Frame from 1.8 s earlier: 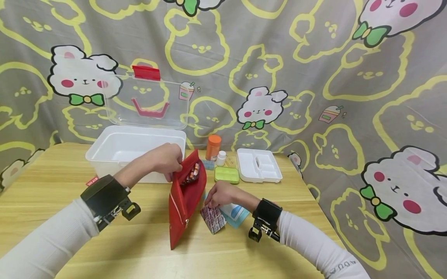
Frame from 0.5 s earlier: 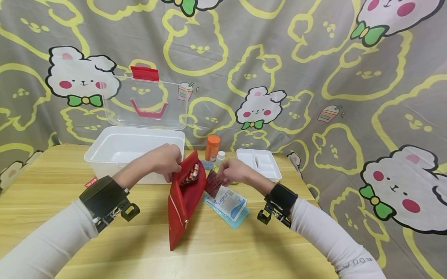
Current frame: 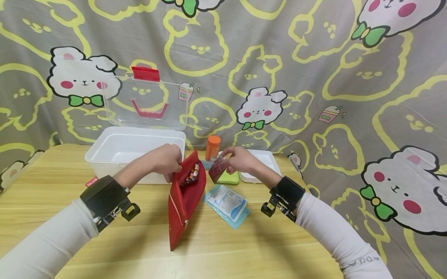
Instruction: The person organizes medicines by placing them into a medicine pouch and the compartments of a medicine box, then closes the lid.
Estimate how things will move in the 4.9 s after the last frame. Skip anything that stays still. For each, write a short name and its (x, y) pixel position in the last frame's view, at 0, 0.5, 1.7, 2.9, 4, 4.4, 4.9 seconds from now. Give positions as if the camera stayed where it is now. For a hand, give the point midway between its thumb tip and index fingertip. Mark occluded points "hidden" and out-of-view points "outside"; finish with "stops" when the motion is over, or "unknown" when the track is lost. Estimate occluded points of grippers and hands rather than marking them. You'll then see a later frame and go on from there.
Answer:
dark red foil blister pack: (219, 168) (208, 172) (193, 190) (190, 192) stops
right hand: (221, 162) (212, 168) (198, 185) (198, 183) (204, 167) (202, 170) (201, 176)

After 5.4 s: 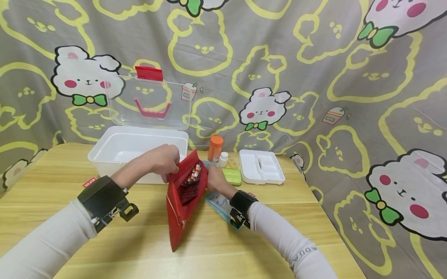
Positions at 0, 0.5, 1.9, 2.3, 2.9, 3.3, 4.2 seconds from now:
silver foil blister pack: hidden hidden (212, 178) (214, 171) (220, 166) (212, 172) (198, 185)
right hand: (203, 179) (208, 177) (215, 171) (220, 166) (226, 160) (219, 165) (200, 183)

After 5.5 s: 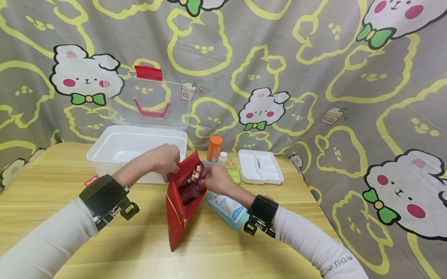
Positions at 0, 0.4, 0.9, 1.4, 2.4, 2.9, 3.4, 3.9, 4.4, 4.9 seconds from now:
white and blue surgical packet: (227, 205) (227, 205) (227, 205) (227, 205) (228, 203) (229, 202) (229, 200) (231, 196) (232, 184) (227, 176)
right hand: (200, 182) (213, 174) (227, 185) (233, 201) (231, 199) (233, 195) (234, 190) (235, 184) (237, 174) (233, 166)

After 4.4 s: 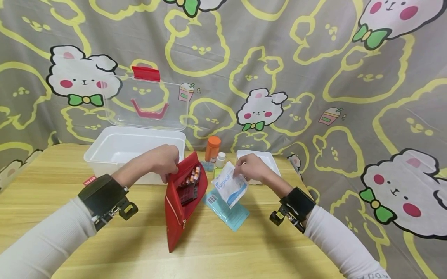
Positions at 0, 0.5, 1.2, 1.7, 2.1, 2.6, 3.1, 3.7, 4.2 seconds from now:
white and blue surgical packet: (230, 184) (225, 177) (205, 180) (199, 183) (196, 188) (192, 195) (189, 197) stops
right hand: (236, 175) (231, 167) (213, 169) (205, 171) (200, 179) (199, 191) (196, 195) (193, 195) (196, 191)

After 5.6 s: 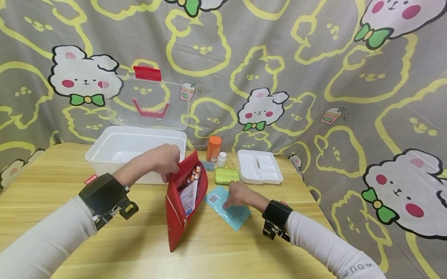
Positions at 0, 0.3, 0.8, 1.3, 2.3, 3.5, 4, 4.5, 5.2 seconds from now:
light blue flat packet: (228, 208) (229, 208) (229, 208) (228, 208) (228, 181) (209, 178) (199, 184) (192, 189) (190, 191)
right hand: (227, 201) (227, 201) (227, 201) (231, 198) (230, 171) (213, 167) (203, 172) (198, 180) (196, 186)

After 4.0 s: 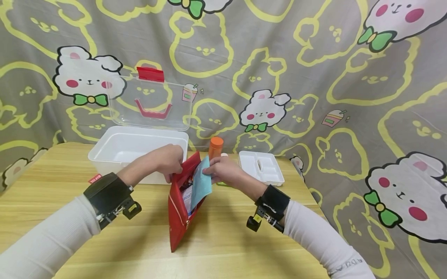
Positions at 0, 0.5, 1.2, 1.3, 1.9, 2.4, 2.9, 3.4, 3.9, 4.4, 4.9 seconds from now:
light blue flat packet: (200, 184) (194, 190) (192, 192) stops
lime green pill case: (223, 184) (223, 184) (223, 184) (223, 184) (223, 184) (223, 184) (223, 184) (224, 177) (224, 178) (227, 173) (234, 176)
right hand: (205, 173) (200, 181) (198, 186) (197, 187) (197, 188) (210, 168) (223, 176) (228, 179) (228, 180) (229, 179) (232, 175)

